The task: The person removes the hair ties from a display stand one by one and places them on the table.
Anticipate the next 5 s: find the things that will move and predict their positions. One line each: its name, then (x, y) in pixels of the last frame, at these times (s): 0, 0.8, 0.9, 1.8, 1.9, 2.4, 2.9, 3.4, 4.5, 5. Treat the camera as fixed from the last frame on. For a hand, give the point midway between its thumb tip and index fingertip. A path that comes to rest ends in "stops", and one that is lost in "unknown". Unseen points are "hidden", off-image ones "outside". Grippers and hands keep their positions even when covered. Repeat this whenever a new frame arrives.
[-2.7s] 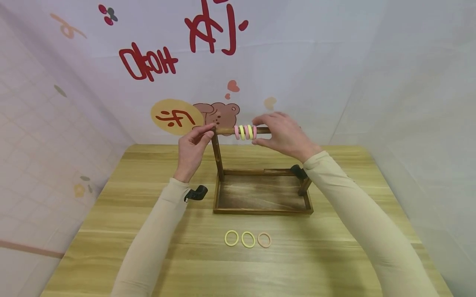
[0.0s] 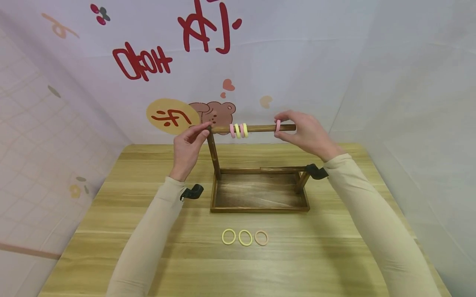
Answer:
pink hair tie: (277, 127) (293, 126) (295, 126) (309, 138) (309, 141) (302, 166) (293, 189) (287, 209) (278, 235) (280, 237)
right hand: (276, 127) (291, 126) (293, 125) (308, 137) (309, 141) (304, 169) (294, 189) (288, 213) (278, 236) (278, 240)

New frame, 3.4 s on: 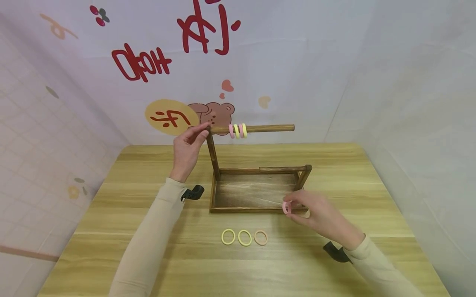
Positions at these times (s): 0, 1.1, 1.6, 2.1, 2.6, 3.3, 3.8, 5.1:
pink hair tie: (286, 208) (277, 234) (279, 236) stops
right hand: (287, 212) (278, 236) (277, 239) (277, 240) (278, 228) (264, 176) (253, 150) (247, 129)

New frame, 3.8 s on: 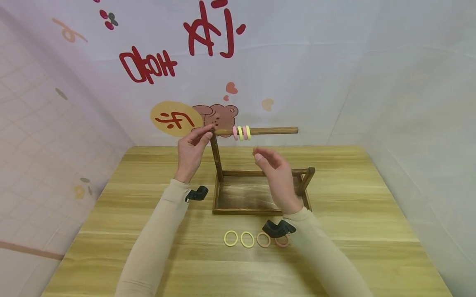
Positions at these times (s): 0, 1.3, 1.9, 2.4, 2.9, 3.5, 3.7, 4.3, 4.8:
yellow hair tie: (248, 133) (248, 133) (248, 133) (248, 134) (249, 133) (255, 133) (257, 133) (265, 133) (269, 132)
right hand: (256, 152) (251, 131) (247, 133) (247, 134) (248, 135) (254, 135) (256, 135) (263, 133) (267, 133)

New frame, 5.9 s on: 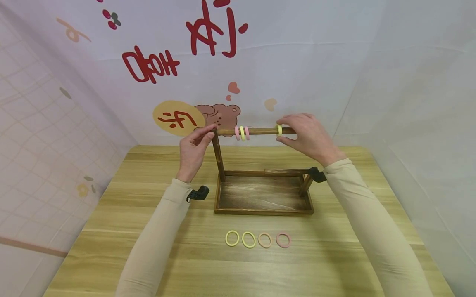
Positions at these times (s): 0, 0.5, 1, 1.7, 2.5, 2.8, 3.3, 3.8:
yellow hair tie: (280, 130) (283, 130) (287, 131) (293, 130) (299, 129) (304, 129) (306, 131) (310, 141)
right hand: (278, 132) (282, 132) (287, 132) (292, 131) (299, 130) (304, 130) (308, 133) (312, 143)

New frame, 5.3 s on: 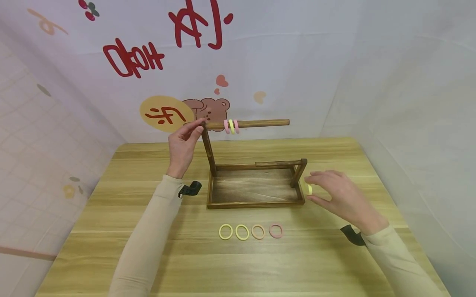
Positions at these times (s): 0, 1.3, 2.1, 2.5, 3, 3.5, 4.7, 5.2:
yellow hair tie: (309, 190) (298, 222) (295, 227) stops
right hand: (308, 190) (300, 225) (293, 233) (293, 234) (293, 234) (292, 227) (278, 186) (272, 169)

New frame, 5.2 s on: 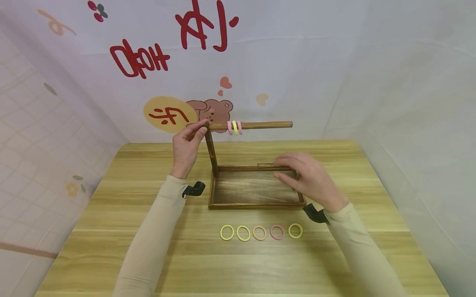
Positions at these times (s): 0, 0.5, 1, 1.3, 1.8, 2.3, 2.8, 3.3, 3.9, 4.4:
pink hair tie: (239, 128) (239, 128) (239, 128) (239, 128) (239, 128) (239, 128) (239, 129) (240, 129) (243, 129) (249, 127)
right hand: (275, 170) (267, 156) (257, 142) (251, 136) (243, 130) (239, 129) (237, 129) (237, 130) (242, 129) (247, 127)

